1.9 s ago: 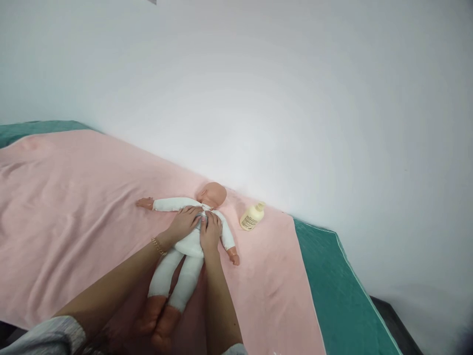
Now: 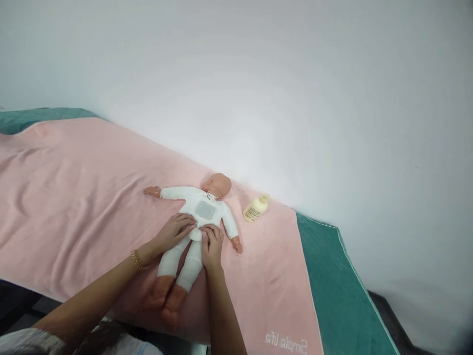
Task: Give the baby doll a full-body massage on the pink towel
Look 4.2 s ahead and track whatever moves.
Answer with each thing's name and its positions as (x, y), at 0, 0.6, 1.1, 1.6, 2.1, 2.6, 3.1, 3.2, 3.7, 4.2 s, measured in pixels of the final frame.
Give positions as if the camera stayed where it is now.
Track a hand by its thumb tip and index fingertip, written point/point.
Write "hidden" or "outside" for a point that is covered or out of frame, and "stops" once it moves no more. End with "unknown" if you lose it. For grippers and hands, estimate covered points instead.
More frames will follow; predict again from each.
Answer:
left hand: (193, 226)/(197, 226) (197, 225)/(200, 224) (196, 222)/(200, 219) (200, 207)/(203, 207) (205, 203)/(206, 206) (205, 205)/(207, 205) (204, 206)/(208, 204) (204, 206)/(207, 204) (198, 213)/(202, 213) (192, 229)/(193, 235)
right hand: (205, 232)/(200, 228) (205, 231)/(200, 225) (203, 233)/(203, 221) (214, 216)/(208, 212) (210, 207)/(206, 206) (210, 208)/(207, 203) (207, 206)/(208, 200) (207, 206)/(208, 201) (212, 221)/(210, 213) (204, 234)/(196, 236)

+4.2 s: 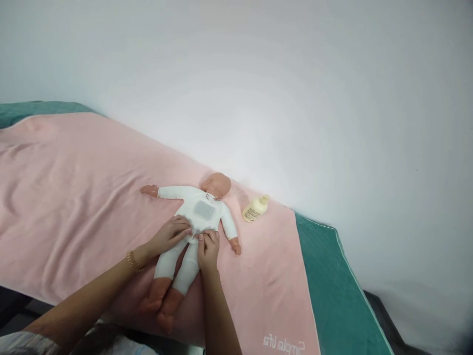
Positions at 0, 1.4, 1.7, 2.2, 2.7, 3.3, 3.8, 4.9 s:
left hand: (191, 229)/(192, 236) (194, 225)/(198, 224) (192, 224)/(196, 216) (194, 221)/(197, 218) (206, 202)/(207, 204) (204, 204)/(207, 203) (204, 204)/(207, 201) (189, 230)/(189, 236)
right hand: (202, 234)/(194, 237) (204, 231)/(199, 226) (204, 234)/(201, 224) (204, 230)/(201, 221) (212, 204)/(207, 204) (210, 207)/(209, 202) (210, 206)/(209, 200) (203, 240)/(195, 237)

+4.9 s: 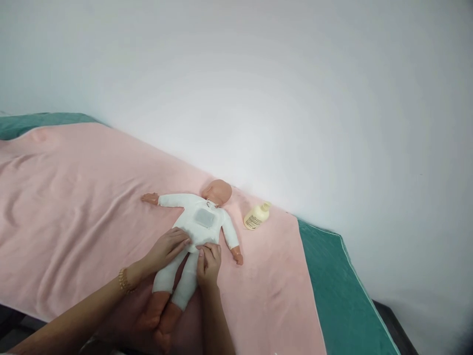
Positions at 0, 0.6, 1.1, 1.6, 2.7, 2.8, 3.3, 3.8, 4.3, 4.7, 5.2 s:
left hand: (189, 239)/(189, 246) (189, 236)/(192, 240) (190, 234)/(193, 237) (195, 230)/(195, 236) (196, 224)/(198, 227) (196, 223)/(198, 227) (208, 209)/(207, 213) (205, 210)/(207, 210) stops
right hand: (203, 250)/(195, 247) (203, 248)/(196, 244) (205, 240)/(197, 240) (207, 236)/(199, 237) (206, 235)/(204, 228) (206, 234)/(203, 228) (214, 210)/(208, 212) (211, 214)/(209, 211) (211, 213)/(209, 209) stops

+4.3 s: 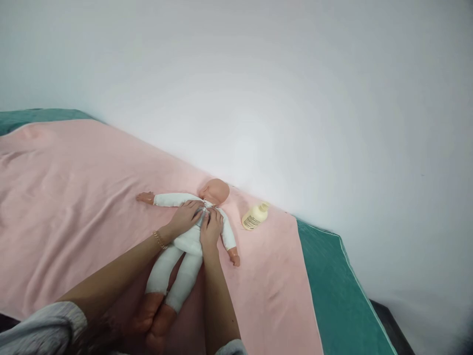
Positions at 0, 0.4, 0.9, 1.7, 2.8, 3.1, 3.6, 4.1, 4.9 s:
left hand: (202, 210)/(205, 208) (203, 210)/(205, 209) (203, 210)/(206, 208) (187, 242)/(188, 247) (185, 241)/(192, 233) (186, 240)/(193, 232) (188, 238)/(194, 228) (196, 217)/(197, 219) (201, 211)/(204, 209)
right hand: (208, 213)/(206, 209) (207, 212)/(205, 209) (207, 211)/(207, 206) (198, 245)/(189, 247) (200, 243)/(195, 235) (201, 241)/(195, 236) (201, 240)/(198, 231) (211, 225)/(207, 218) (208, 216)/(207, 210)

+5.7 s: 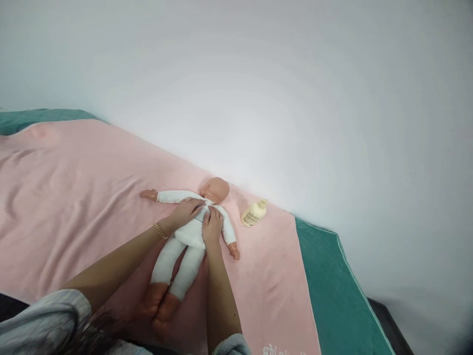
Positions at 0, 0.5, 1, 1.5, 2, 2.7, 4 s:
left hand: (202, 206)/(205, 205) (184, 225)/(189, 225) (188, 233)/(189, 238) (185, 231)/(191, 233) (184, 233)/(192, 227) (188, 233)/(196, 224) (204, 208)/(206, 208)
right hand: (208, 212)/(207, 205) (211, 240)/(205, 232) (199, 240)/(190, 242) (200, 238)/(193, 235) (200, 239)/(197, 230) (199, 238)/(200, 226) (207, 211)/(205, 207)

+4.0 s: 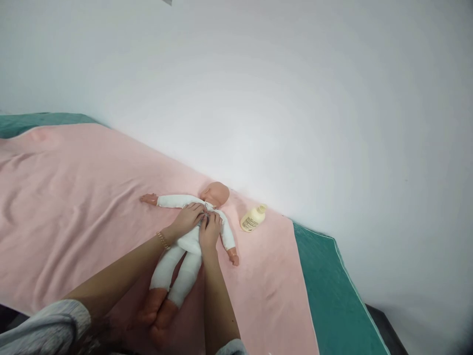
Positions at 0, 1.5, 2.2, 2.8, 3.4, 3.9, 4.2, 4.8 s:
left hand: (204, 213)/(205, 213) (185, 231)/(191, 228) (186, 238)/(189, 242) (186, 238)/(191, 237) (185, 238)/(192, 232) (185, 238)/(191, 225) (189, 234)/(193, 226) (204, 211)/(205, 211)
right hand: (206, 216)/(205, 212) (210, 242)/(206, 235) (197, 244)/(189, 245) (200, 243)/(193, 239) (200, 243)/(196, 235) (199, 244)/(200, 231) (199, 242)/(200, 231) (211, 213)/(207, 211)

